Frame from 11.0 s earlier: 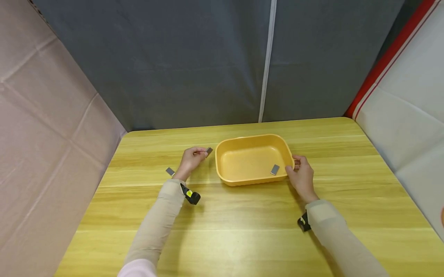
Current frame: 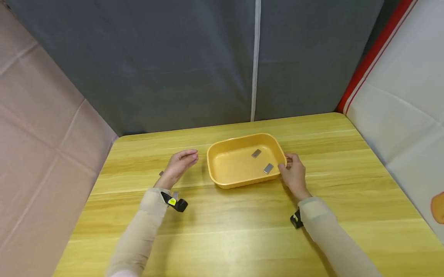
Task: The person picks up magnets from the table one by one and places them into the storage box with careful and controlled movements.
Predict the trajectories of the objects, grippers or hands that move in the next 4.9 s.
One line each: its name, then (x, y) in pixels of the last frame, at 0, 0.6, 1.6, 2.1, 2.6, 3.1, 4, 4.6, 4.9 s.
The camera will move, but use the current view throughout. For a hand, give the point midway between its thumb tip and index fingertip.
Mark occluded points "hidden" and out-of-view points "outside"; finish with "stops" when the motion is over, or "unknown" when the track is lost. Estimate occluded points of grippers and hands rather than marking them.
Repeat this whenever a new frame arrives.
left hand: (195, 154) (176, 163) (159, 172) (157, 177) stops

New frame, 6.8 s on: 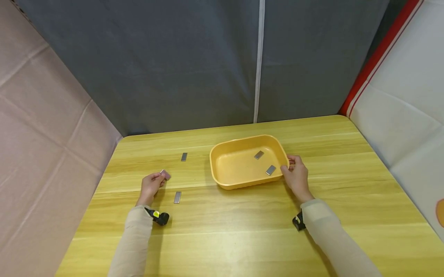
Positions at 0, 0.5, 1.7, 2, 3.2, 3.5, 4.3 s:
small gray rectangular magnet: (166, 175) (168, 171) (184, 163) (191, 161) (218, 154) (224, 154) (237, 155)
left hand: (161, 176) (164, 172) (179, 163) (187, 162) (215, 154) (221, 153) (236, 154)

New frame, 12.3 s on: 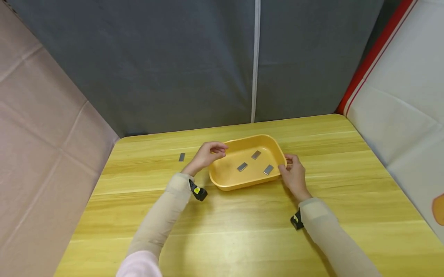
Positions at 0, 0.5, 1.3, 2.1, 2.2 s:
left hand: (226, 152) (216, 153) (196, 162) (185, 178) (183, 180)

